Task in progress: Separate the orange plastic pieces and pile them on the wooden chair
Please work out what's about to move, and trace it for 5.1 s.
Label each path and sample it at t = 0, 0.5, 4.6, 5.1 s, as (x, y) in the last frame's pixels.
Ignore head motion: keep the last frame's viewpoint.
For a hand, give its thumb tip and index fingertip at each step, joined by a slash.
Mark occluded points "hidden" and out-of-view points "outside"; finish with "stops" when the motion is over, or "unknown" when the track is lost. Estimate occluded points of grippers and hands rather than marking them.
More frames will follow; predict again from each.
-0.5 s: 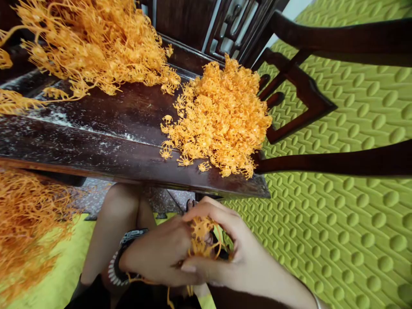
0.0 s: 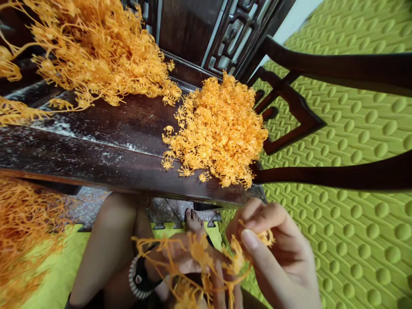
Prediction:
orange plastic branched sprig: (185, 274) (176, 275) hidden outside
handful of small orange plastic florets: (263, 237) (232, 233) hidden (265, 111)
right hand: (244, 224)/(249, 234) (219, 240)/(210, 204) unknown

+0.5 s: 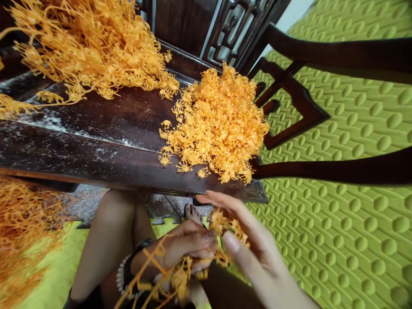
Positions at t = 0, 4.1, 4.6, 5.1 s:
orange plastic branched sprig: (175, 273) hidden hidden outside
handful of small orange plastic florets: (233, 230) hidden (268, 104) hidden

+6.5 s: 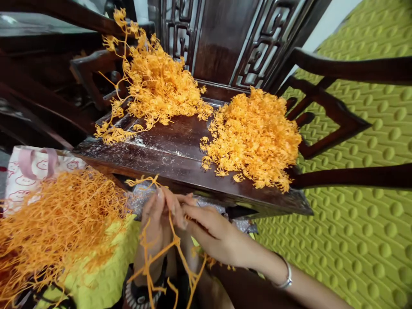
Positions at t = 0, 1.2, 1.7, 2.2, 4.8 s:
orange plastic branched sprig: (171, 245) (168, 290) hidden hidden hidden
left hand: (161, 190)/(176, 209) (150, 267)/(140, 295) unknown
right hand: (182, 223)/(175, 228) (208, 270)/(226, 295) (250, 243)/(268, 272) (289, 122)/(287, 115) (221, 224)/(215, 216)

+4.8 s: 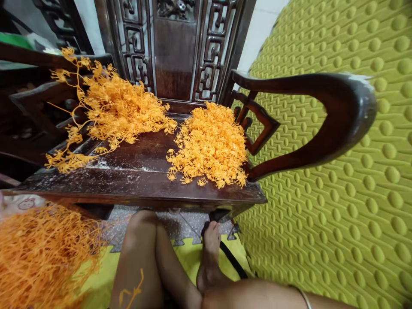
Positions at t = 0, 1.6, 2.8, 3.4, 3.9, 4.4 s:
orange plastic branched sprig: hidden hidden (98, 227) (96, 217) (84, 213) (78, 257)
right hand: (202, 229)/(197, 223) (220, 117)/(224, 129) (157, 173)/(157, 162) (136, 190)/(142, 179) (162, 170)/(157, 162) (102, 286)/(127, 272)

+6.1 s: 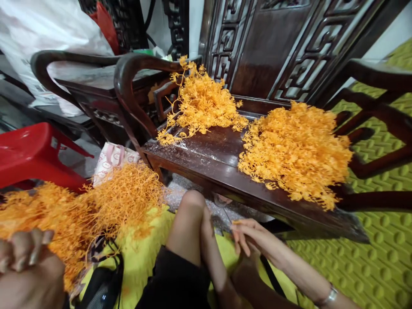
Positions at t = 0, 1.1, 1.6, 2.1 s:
right hand: (228, 220)/(234, 242) (283, 195)/(280, 190) unknown

